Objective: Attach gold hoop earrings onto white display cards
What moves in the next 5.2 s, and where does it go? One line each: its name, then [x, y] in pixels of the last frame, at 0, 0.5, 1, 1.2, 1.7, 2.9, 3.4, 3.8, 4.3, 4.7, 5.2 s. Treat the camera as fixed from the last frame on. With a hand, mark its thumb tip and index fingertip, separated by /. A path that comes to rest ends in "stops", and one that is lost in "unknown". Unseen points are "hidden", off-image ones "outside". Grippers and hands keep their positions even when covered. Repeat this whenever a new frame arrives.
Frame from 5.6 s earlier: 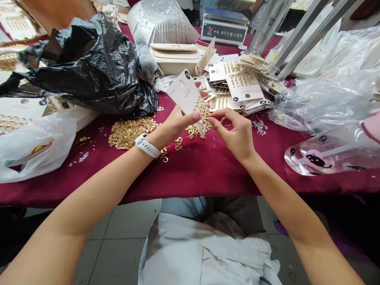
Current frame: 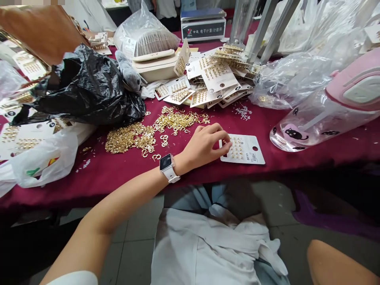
white earring display card: [242, 149] [241, 148] [241, 148] [240, 150] [245, 151] [242, 150] [250, 148] [250, 147] [249, 149] stops

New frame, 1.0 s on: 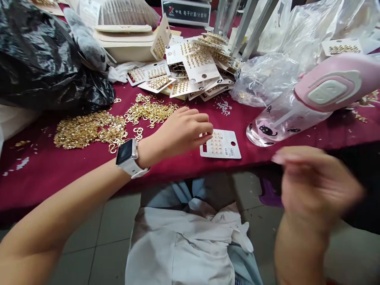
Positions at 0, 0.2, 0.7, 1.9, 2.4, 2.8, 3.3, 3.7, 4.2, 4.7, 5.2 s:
white earring display card: [220, 144] [219, 146] [223, 146] [221, 145] [228, 144] [228, 143] [227, 145] [226, 145] [226, 146] [228, 148] [230, 149]
left hand: [211, 135]/[205, 138] [204, 138]/[200, 138] [206, 142]/[201, 141] [204, 141]/[200, 144] [203, 141]/[202, 144] [204, 140]/[202, 144] stops

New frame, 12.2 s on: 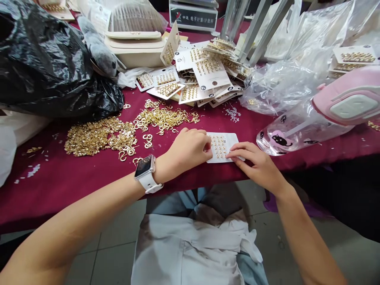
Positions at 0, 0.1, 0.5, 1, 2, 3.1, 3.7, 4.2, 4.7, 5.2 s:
white earring display card: [223, 147] [220, 144] [224, 143] [222, 144] [220, 143] [218, 141] [218, 142] [218, 141] [221, 143] [225, 147]
right hand: [235, 157]/[227, 158] [235, 148]/[226, 149] [205, 119]/[202, 121] [202, 120]/[199, 121] [214, 142]/[213, 143] [211, 144]/[213, 145] [212, 143]/[212, 145] [213, 144]/[213, 145] [216, 143]/[213, 145] [213, 141]/[212, 146]

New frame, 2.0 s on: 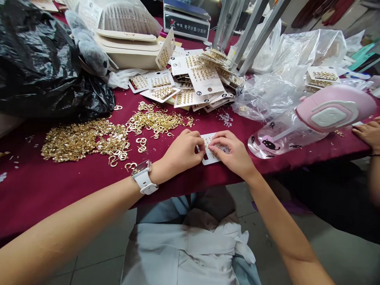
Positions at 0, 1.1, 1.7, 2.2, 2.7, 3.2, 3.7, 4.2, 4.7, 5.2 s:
white earring display card: [216, 147] [214, 145] [213, 146] [213, 145] [216, 147] [220, 151] [222, 153] [222, 154] [219, 150] [216, 146]
left hand: [203, 150]/[203, 155] [205, 150]/[203, 152] [203, 151]/[203, 154] [205, 150]/[204, 153] [205, 151]/[202, 154] [203, 150]/[200, 153] [203, 149]/[203, 154] [203, 150]/[203, 153] [205, 152]/[203, 153] [207, 144]/[204, 142]
right hand: [210, 146]/[209, 148] [207, 148]/[208, 149] [208, 147]/[208, 149] [209, 148]/[209, 149] [211, 147]/[209, 149] [209, 145]/[208, 150] [210, 147]/[209, 149] [208, 144]/[214, 150] [215, 152]/[209, 158] unknown

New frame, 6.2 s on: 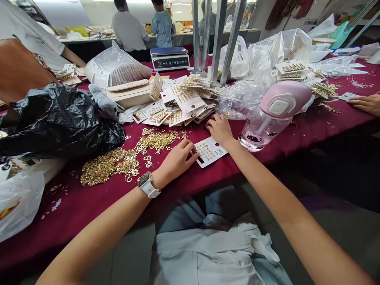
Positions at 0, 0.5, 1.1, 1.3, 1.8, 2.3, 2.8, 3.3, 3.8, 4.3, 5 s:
right hand: [208, 126]/[204, 127] [203, 140]/[203, 142] [200, 150]/[200, 151] [199, 151]/[199, 152] [199, 150]/[199, 151] [200, 151]/[199, 151] [199, 150]/[200, 151] [199, 151]/[200, 152] [200, 151]/[200, 153] [202, 151]/[202, 152] [207, 147]/[204, 151]

